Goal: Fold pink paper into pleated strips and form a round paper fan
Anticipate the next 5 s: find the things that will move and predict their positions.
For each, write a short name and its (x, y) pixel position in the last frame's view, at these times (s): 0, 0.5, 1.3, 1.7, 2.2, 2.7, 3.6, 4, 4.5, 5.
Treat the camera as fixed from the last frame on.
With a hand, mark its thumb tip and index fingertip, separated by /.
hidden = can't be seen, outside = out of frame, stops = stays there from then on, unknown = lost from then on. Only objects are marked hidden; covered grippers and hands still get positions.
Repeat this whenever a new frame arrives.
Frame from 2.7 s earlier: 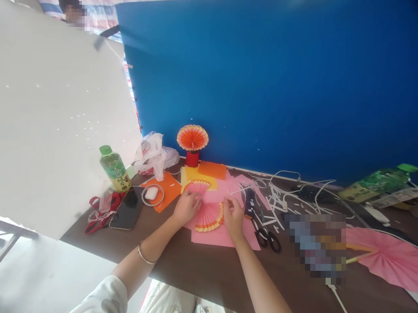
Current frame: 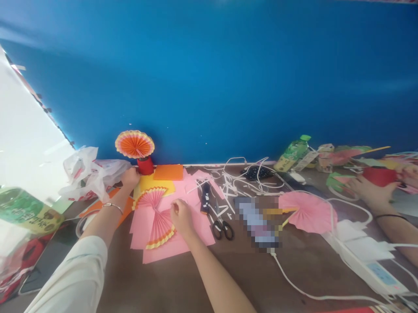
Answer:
black-handled scissors: (218, 224) (218, 224) (218, 224) (218, 224) (217, 221) (217, 225) (161, 201) (135, 190) (131, 184) (125, 183)
thin thread: hidden hidden (155, 207) (132, 204) (128, 202) (129, 200) (126, 200) (123, 199) (120, 199) (118, 198)
left hand: (140, 173)/(139, 173) (128, 179)/(132, 176) (131, 204)/(134, 203) (129, 202)/(133, 202) (126, 201)/(131, 201) (127, 201)/(132, 201) (125, 200)/(130, 200) (122, 199)/(127, 198) (117, 196)/(124, 199) (117, 196)/(123, 199)
right hand: (175, 207)/(171, 209) (174, 207)/(170, 208) (179, 205)/(176, 202) (220, 202)/(218, 203) (222, 225)/(224, 227) (220, 232)/(226, 233) unknown

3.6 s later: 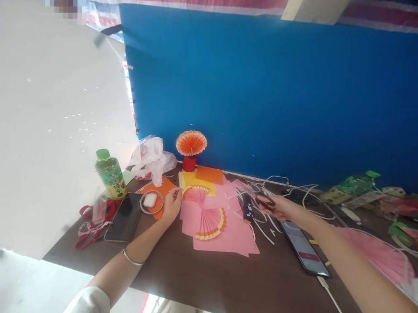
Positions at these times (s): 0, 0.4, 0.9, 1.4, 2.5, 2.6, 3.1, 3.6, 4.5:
black-handled scissors: (216, 200) (197, 184) (190, 178) (185, 176) (189, 175) (188, 175) (187, 175) (188, 174) (237, 191)
left hand: (181, 190)/(183, 191) (179, 189)/(181, 189) (178, 185)/(180, 189) (178, 185)/(178, 189) (180, 186)/(179, 190) (180, 186)/(179, 190) (178, 185)/(179, 190) (179, 185)/(179, 190) (191, 196)/(192, 197)

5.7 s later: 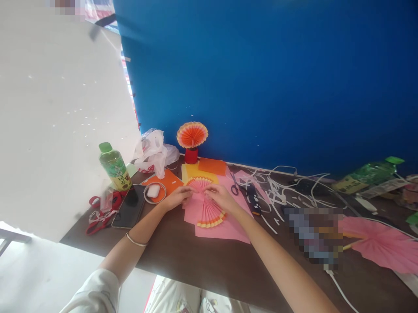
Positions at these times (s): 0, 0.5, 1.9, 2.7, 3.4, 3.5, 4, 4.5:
pink pleated paper fan with orange and yellow trim: (205, 203) (205, 202) (205, 197) (206, 212) (207, 205) (207, 205) (211, 206) (214, 206)
thin thread: (199, 191) (203, 195) (206, 199) (208, 202) (206, 196) (206, 195) (210, 195) (213, 198)
left hand: (194, 192)/(198, 193) (194, 198)/(202, 197) (202, 194)/(206, 192) (205, 198)/(208, 197) (203, 192)/(205, 190) (204, 192)/(205, 190) (211, 191)/(209, 192) (212, 201)/(212, 197)
right hand: (206, 192)/(202, 192) (213, 196)/(204, 198) (212, 194)/(208, 199) (216, 206)/(206, 207) (212, 200)/(203, 198) (213, 200)/(204, 198) (215, 202)/(209, 197) (217, 199)/(215, 194)

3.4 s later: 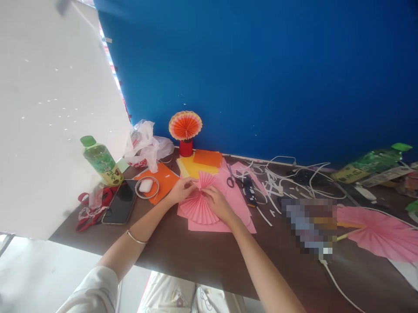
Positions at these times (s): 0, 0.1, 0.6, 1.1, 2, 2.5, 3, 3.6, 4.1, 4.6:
pink pleated paper fan with orange and yellow trim: (201, 198) (201, 198) (204, 199) (207, 200) (208, 200) (209, 200) (208, 200) stops
thin thread: (200, 189) (200, 188) (204, 188) (207, 191) (209, 188) (212, 189) (209, 189) stops
left hand: (196, 186)/(199, 183) (198, 185)/(199, 183) (204, 184)/(203, 185) (205, 194)/(206, 189) (210, 191)/(209, 191) (210, 193)/(211, 194) (210, 192)/(211, 193) (209, 189)/(209, 190) stops
right hand: (206, 193)/(197, 191) (206, 193)/(198, 191) (209, 195)/(203, 190) (210, 192)/(209, 187) (213, 187)/(211, 186) (219, 185)/(215, 179) (211, 192)/(207, 187) (208, 194)/(207, 187) (208, 193)/(208, 190) (209, 192)/(206, 191)

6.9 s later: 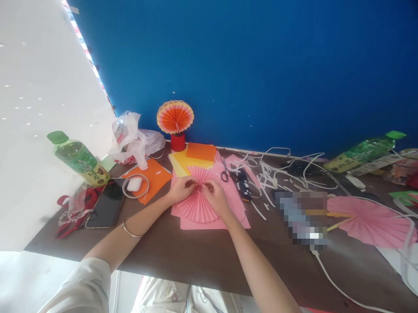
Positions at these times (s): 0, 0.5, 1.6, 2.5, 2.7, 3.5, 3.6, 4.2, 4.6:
right hand: (204, 185)/(202, 185) (201, 186)/(202, 189) (204, 189)/(202, 189) (218, 174)/(212, 179) (235, 172)/(219, 175) (202, 186)/(203, 188) (202, 185)/(203, 188) (206, 186)/(207, 189) (207, 185)/(208, 189)

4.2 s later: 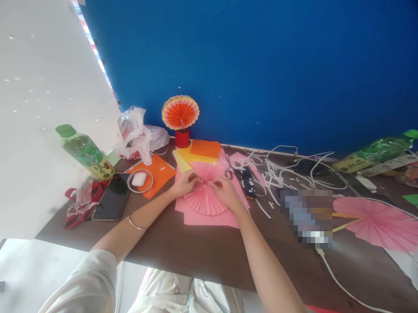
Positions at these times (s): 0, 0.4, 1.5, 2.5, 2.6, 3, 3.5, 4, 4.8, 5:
left hand: (199, 178)/(199, 179) (198, 176)/(198, 178) (201, 175)/(198, 176) (204, 185)/(206, 184) (204, 186)/(206, 186) (204, 181)/(203, 184) (202, 179)/(201, 182) (203, 179)/(202, 184) (204, 182)/(203, 184) (203, 183)/(203, 184)
right hand: (210, 183)/(211, 186) (212, 182)/(213, 186) (212, 186)/(207, 187) (208, 181)/(207, 180) (208, 180)/(207, 179) (206, 184)/(205, 185) (207, 184)/(206, 186) (205, 184)/(203, 182) (205, 186)/(204, 189) (205, 185)/(204, 186)

